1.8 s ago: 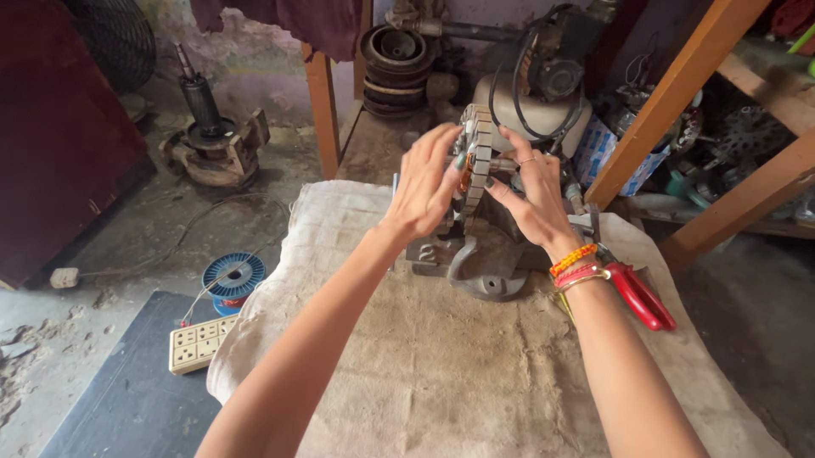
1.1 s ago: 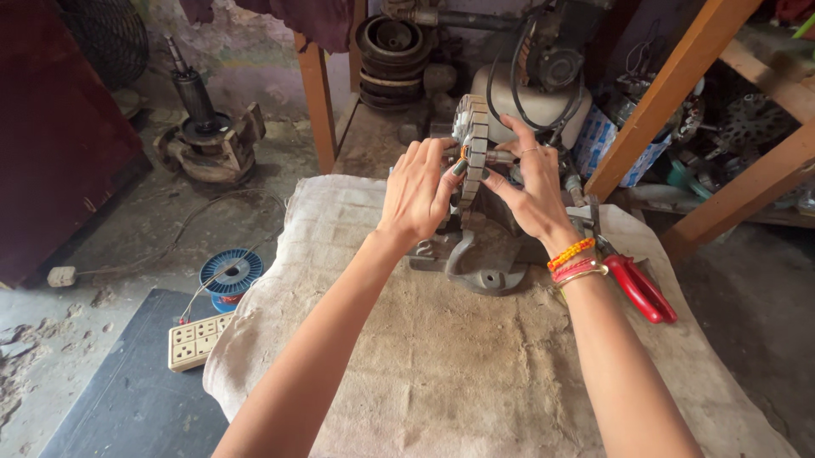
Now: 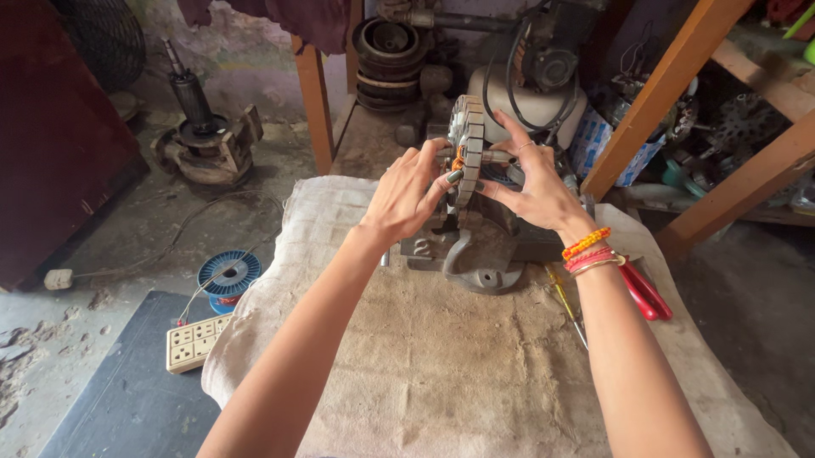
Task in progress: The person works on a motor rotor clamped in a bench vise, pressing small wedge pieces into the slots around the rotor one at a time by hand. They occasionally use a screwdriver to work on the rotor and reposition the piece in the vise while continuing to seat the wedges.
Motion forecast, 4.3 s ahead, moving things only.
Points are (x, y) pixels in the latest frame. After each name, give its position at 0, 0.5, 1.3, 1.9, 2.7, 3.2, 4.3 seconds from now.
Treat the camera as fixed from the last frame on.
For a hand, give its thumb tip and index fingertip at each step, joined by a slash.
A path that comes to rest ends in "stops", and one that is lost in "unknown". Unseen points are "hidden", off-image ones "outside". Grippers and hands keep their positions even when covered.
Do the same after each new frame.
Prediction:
left hand: (453, 174)/(442, 143) (455, 167)/(444, 141) (448, 159)/(441, 146) (444, 154)/(442, 148) (451, 160)/(442, 146) stops
right hand: (474, 193)/(498, 112) (480, 182)/(498, 112) (481, 171)/(495, 117) (490, 163)/(493, 125) (485, 164)/(491, 126) (482, 172)/(490, 127) (486, 157)/(488, 130)

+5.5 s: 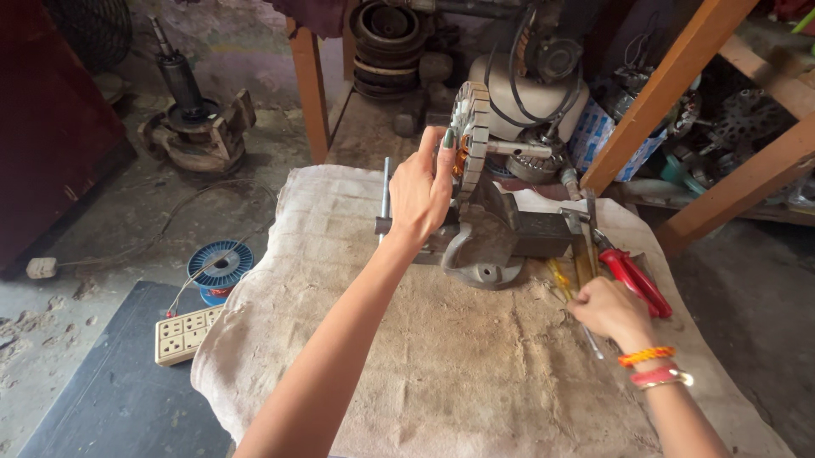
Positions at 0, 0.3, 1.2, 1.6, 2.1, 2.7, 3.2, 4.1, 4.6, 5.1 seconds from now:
yellow-handled screwdriver: (572, 300) (620, 277) (622, 206) (597, 223) (521, 246) (568, 240) (549, 238) (608, 185) (601, 169) (615, 159)
left hand: (449, 142)/(447, 138) (451, 143)/(448, 137) (464, 145)/(450, 138) (465, 147)/(450, 140) (465, 147)/(450, 138) (463, 147)/(449, 138) stops
right hand: (571, 305)/(579, 312) (646, 298)/(658, 293) (545, 172)/(546, 161) (528, 180)/(533, 170) (498, 189)/(506, 170) (515, 191)/(517, 176) (506, 189)/(508, 172) (525, 161)/(522, 153) (521, 155)/(519, 147) (525, 148)/(520, 144)

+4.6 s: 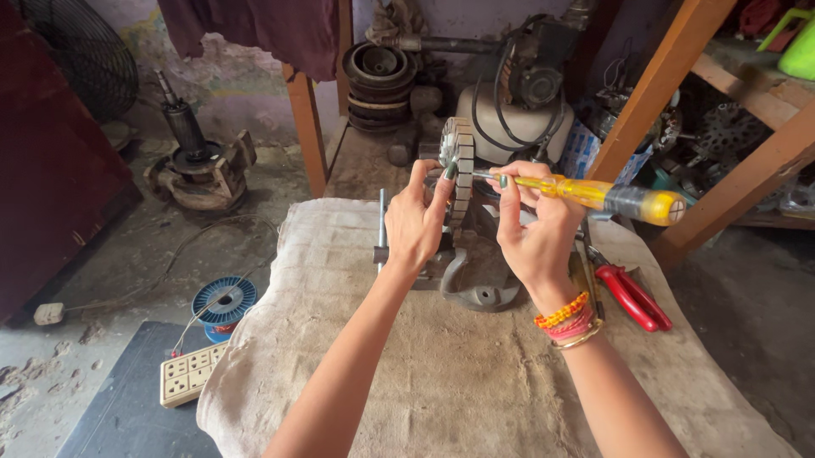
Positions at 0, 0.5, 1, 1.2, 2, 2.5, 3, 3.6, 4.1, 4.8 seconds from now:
yellow-handled screwdriver: (581, 192) (593, 181) (599, 122) (667, 122) (560, 319) stops
right hand: (509, 180)/(507, 172) (512, 173)/(507, 169) (517, 149)/(510, 145) (574, 145)/(559, 149) (528, 178)/(530, 170) (481, 179)/(473, 169) (482, 176)/(470, 175) (478, 173)/(469, 172) (484, 170)/(472, 163) (480, 176)/(469, 174)

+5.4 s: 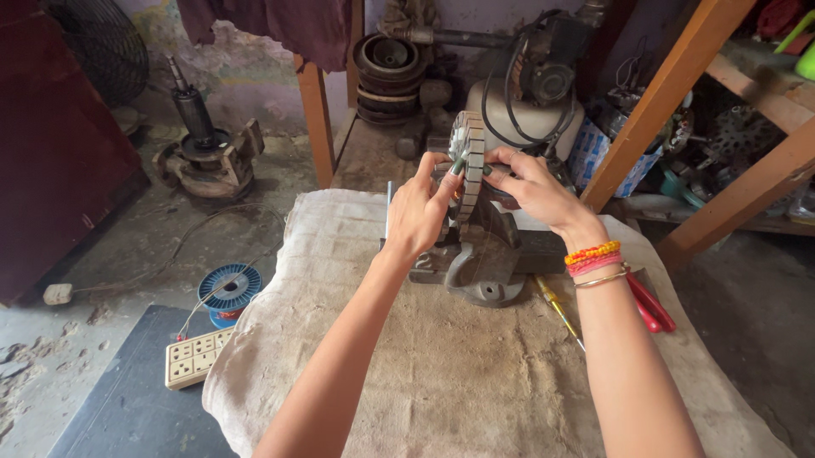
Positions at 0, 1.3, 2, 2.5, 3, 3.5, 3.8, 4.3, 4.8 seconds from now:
thin copper winding wire: hidden hidden hidden (512, 272) (486, 200) (488, 192) (489, 199) (489, 207) (487, 199)
left hand: (457, 169)/(445, 163) (455, 166)/(444, 167) (457, 166)/(446, 165) (450, 174)/(444, 174) (496, 232)/(437, 158) (487, 186)/(442, 164) (474, 181)/(441, 157) (470, 182)/(440, 156) (462, 176)/(442, 156)
right hand: (484, 171)/(473, 168) (485, 165)/(478, 170) (497, 163)/(486, 149) (502, 197)/(495, 186) (495, 202)/(491, 196) (503, 203)/(501, 200) (496, 207)/(491, 167) (494, 216)/(481, 186) (493, 203)/(484, 186)

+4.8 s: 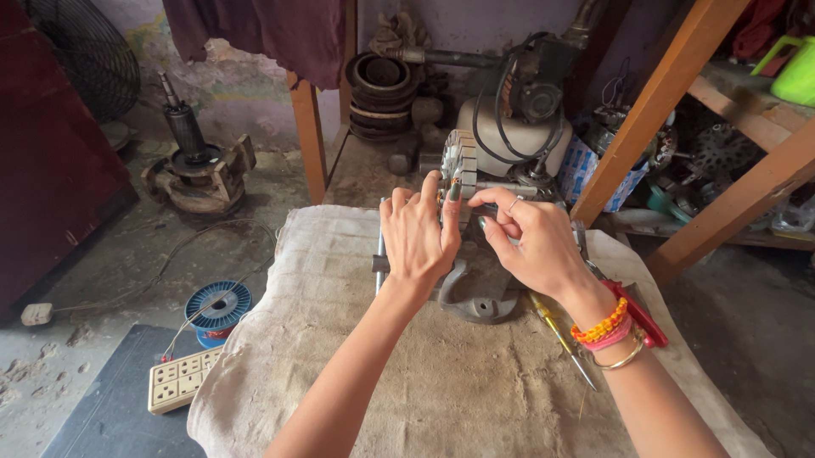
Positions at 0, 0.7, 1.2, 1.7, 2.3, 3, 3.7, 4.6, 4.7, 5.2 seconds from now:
thin copper winding wire: (479, 215) (484, 200) (481, 181) (487, 159) (491, 184) (496, 215) (479, 225) (458, 246) (452, 243) (421, 179)
left hand: (454, 192)/(435, 172) (447, 190)/(435, 171) (440, 186)/(438, 172) (441, 185)/(436, 173) (443, 185)/(437, 172) (428, 193)/(435, 174) (461, 238)/(474, 223) (411, 195)/(420, 185) (404, 193)/(411, 184) (410, 183)/(408, 180)
right hand: (485, 219)/(476, 202) (495, 205)/(492, 199) (496, 185)/(492, 174) (498, 162)/(495, 152) (503, 186)/(496, 180) (510, 221)/(507, 214) (520, 225)/(495, 205) (502, 213)/(483, 187) (496, 210)/(486, 188) (503, 166)/(486, 178)

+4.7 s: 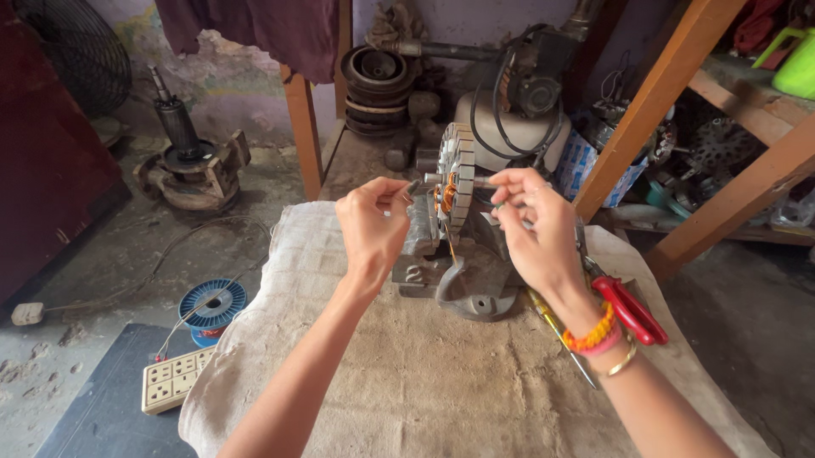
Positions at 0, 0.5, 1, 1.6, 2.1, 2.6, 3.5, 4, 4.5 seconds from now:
thin copper winding wire: (450, 239) (418, 174) (526, 291) (496, 244) (462, 282) (394, 216) (431, 181) (433, 155) (441, 177)
left hand: (400, 189)/(407, 180) (406, 179)/(405, 176) (425, 195)/(419, 189) (470, 262)/(481, 241) (452, 256)/(453, 252) (395, 168)/(407, 185) (426, 184)/(420, 163) (423, 163)/(421, 168) (429, 179)/(429, 161)
right hand: (495, 206)/(484, 183) (501, 161)/(484, 173) (529, 201)/(533, 186) (513, 271)/(513, 232) (508, 241)/(470, 184) (482, 198)/(489, 139) (455, 197)/(464, 154) (510, 144)/(525, 132) (531, 192)/(523, 174)

